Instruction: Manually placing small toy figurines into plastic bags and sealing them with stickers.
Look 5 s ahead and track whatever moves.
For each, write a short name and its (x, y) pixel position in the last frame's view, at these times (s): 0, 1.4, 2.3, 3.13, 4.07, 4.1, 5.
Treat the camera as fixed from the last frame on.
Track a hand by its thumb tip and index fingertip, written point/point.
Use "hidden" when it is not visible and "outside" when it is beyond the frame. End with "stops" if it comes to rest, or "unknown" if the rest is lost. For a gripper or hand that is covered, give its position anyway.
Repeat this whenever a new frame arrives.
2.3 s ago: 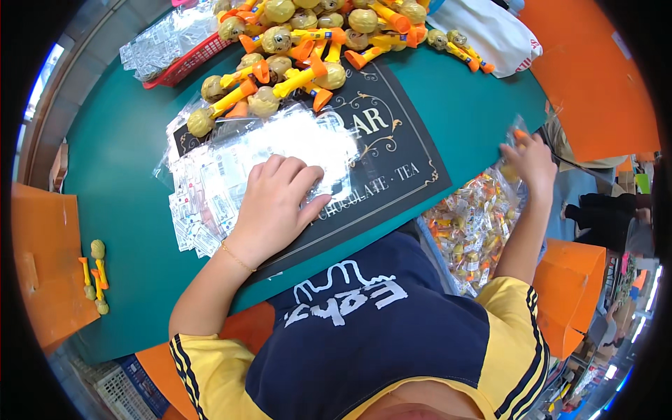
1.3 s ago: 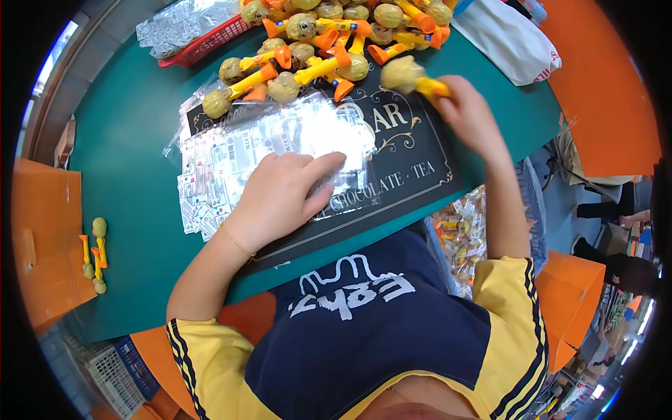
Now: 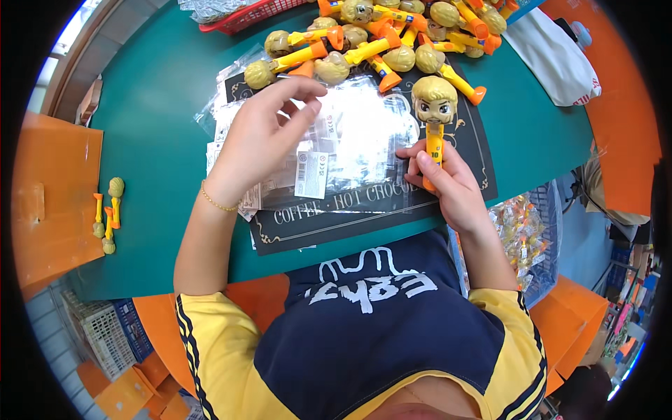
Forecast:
yellow toy figurine with orange base: (435, 132) (444, 165) (418, 178) (374, 172) (350, 191) (349, 194) (351, 197)
clear plastic bag with barcode label: (320, 174) (357, 188) (361, 191) (332, 203) (336, 204) stops
left hand: (323, 112)/(321, 100) (380, 184)/(380, 177) (388, 183)/(385, 174) (367, 145)/(369, 149) (357, 130)/(355, 134) (356, 131)/(354, 136) (362, 136)/(362, 141)
right hand: (422, 156)/(411, 153) (459, 184)/(458, 158) (440, 190)/(433, 164) (414, 162)/(402, 134) (404, 180)/(408, 167) (405, 183)/(408, 171) (402, 192)/(392, 158)

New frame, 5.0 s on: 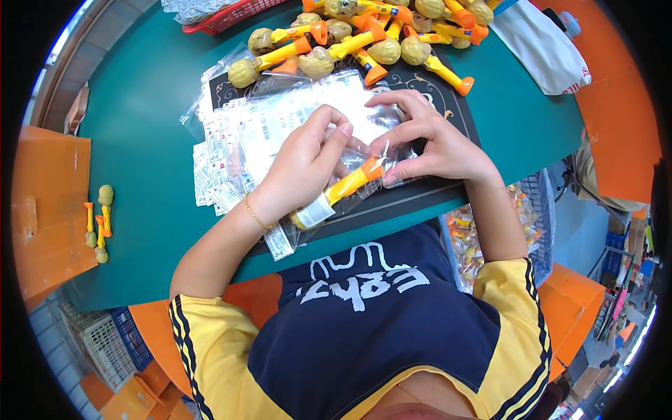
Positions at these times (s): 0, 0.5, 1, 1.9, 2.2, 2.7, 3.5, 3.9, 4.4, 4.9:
yellow toy figurine with orange base: (338, 192) (336, 187) (325, 191) (336, 195) (330, 195) (333, 193) (343, 198) (354, 173) (355, 179) (360, 184)
clear plastic bag with barcode label: (324, 204) (324, 201) (314, 203) (327, 208) (321, 206) (326, 205) (333, 206) (349, 184) (347, 188) (351, 196)
left hand: (348, 130)/(347, 135) (348, 137)/(343, 135) (349, 129)/(351, 132) (348, 126)/(350, 129) (349, 123)/(349, 125) (343, 121)/(344, 124) (347, 127)/(365, 115) (317, 100)/(338, 89) (317, 103)/(336, 97) (324, 109)/(344, 107)
right hand: (391, 184)/(379, 151) (386, 177)/(379, 155) (387, 166)/(378, 168) (388, 156)/(370, 140) (379, 175)/(358, 147) (378, 157)/(364, 136) (374, 106)/(374, 101) (506, 127)/(502, 127) (431, 244)/(431, 242) (431, 201)/(422, 189)

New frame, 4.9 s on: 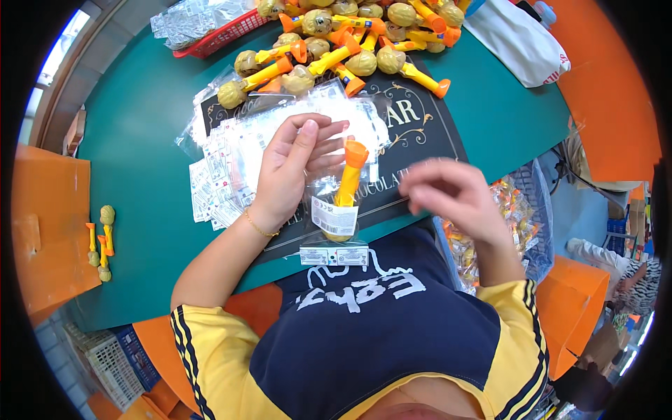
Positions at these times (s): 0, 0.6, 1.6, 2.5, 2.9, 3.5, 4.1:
yellow toy figurine with orange base: (345, 192) (338, 187) (354, 198) (364, 205) (362, 193) (359, 188) (378, 186)
clear plastic bag with barcode label: (338, 204) (335, 196) (352, 204) (360, 209) (361, 201) (358, 197) (376, 193)
left hand: (306, 123)/(326, 121) (301, 123)/(317, 119) (319, 136)/(326, 126) (327, 159)/(337, 163) (318, 154)/(335, 157) (309, 150)/(317, 159) (313, 135)/(330, 136)
right hand: (414, 202)/(405, 192) (375, 147)/(374, 145) (380, 140)/(369, 125) (402, 153)/(389, 158) (408, 150)/(393, 158) (395, 165)/(387, 145) (404, 156)/(398, 149)

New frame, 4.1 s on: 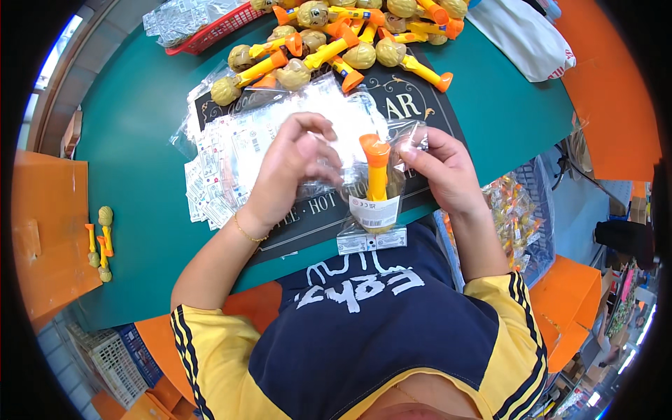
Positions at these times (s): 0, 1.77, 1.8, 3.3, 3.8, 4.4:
yellow toy figurine with orange base: (376, 186) (357, 198) (357, 198) (519, 137) stops
clear plastic bag with barcode label: (375, 193) (355, 204) (355, 204) (515, 138) stops
yellow toy figurine with orange base: (413, 65) (413, 65) (413, 65) (371, 81) (352, 93) (372, 90)
left hand: (308, 132)/(327, 131) (324, 146)/(331, 158) (325, 146)/(331, 158) (342, 161)/(331, 137) (332, 149)/(323, 141) (329, 146)/(328, 141)
right hand: (404, 152)/(398, 144) (437, 120)/(389, 151) (431, 124)/(385, 151) (398, 101)/(368, 102) (372, 112)/(355, 120) (396, 109)/(378, 109)

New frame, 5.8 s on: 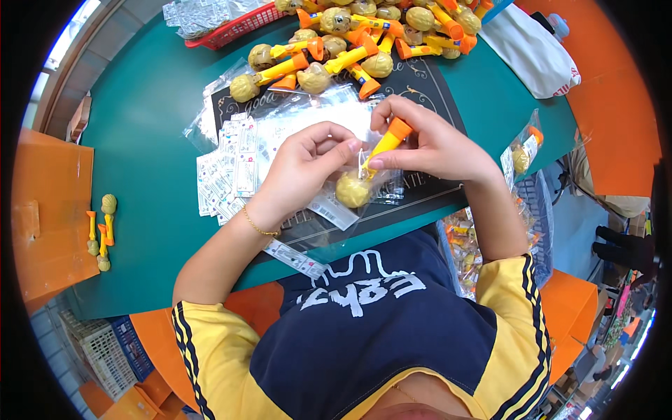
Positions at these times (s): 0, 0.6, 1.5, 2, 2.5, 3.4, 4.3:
yellow toy figurine with orange base: (373, 163) (352, 167) (352, 193) (347, 194) (351, 199) (340, 195) (343, 196)
clear plastic bag with barcode label: (331, 210) (344, 203) (342, 211) (342, 210) (344, 213) (338, 208) (340, 207)
left hand: (353, 146)/(356, 146) (333, 133)/(338, 130) (344, 137)/(348, 133) (344, 135)/(346, 129) (345, 136)/(346, 129) (332, 129)/(334, 124) (322, 122)/(328, 120)
right hand: (378, 162)/(381, 130) (378, 131)/(372, 109) (382, 155)/(369, 148) (379, 154)/(364, 148) (379, 152)/(362, 153) (376, 152)/(351, 146) (361, 153)/(365, 152)

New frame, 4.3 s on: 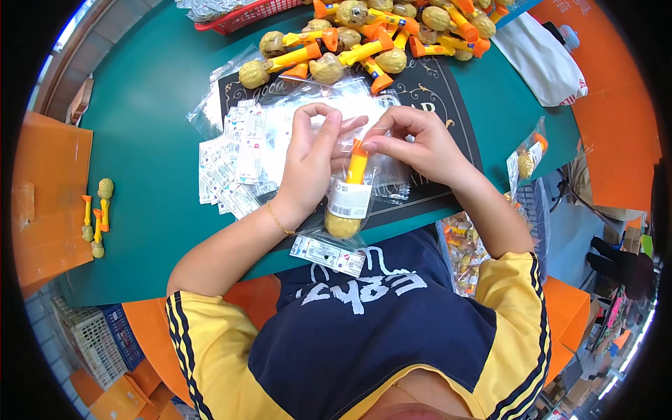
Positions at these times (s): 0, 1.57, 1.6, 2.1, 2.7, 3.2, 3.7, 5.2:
yellow toy figurine with orange base: (352, 189) (372, 201) (372, 202) (373, 201) (376, 180) (369, 174) stops
clear plastic bag with barcode label: (346, 201) (362, 209) (362, 210) (363, 208) (370, 190) (364, 183) (365, 184) (368, 187)
left hand: (333, 113)/(338, 112) (355, 136)/(368, 117) (358, 138)/(370, 118) (355, 135)/(367, 116) (336, 118)/(346, 96) (325, 106)/(343, 104) (321, 107)/(339, 105) (329, 113)/(346, 112)
right hand: (370, 146)/(374, 146) (379, 122)/(368, 108) (379, 118)/(369, 106) (388, 127)/(375, 110) (476, 69)/(474, 64) (446, 247)/(445, 245) (440, 251)/(446, 249) (391, 129)/(388, 129)

